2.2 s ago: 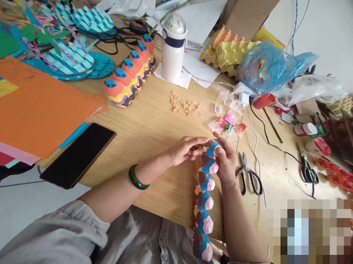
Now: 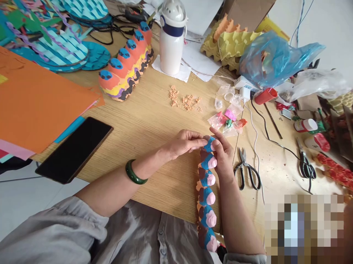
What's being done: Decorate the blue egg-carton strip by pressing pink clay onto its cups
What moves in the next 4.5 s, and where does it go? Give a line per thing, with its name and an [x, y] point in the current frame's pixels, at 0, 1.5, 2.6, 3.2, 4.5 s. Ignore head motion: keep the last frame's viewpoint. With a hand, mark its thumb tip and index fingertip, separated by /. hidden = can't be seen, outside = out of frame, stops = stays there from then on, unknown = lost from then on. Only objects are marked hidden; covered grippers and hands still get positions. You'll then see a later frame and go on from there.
blue egg-carton strip with pink clay tops: [207, 193] [210, 194] [202, 183] [204, 178] [204, 178]
left hand: [212, 142]/[204, 149] [212, 142]/[207, 148] [204, 128]/[191, 135] [192, 132]/[200, 121] [213, 137]/[207, 141]
right hand: [212, 138]/[210, 129] [217, 138]/[212, 128] [208, 136]/[199, 138] [215, 137]/[212, 133] [207, 143]/[206, 141]

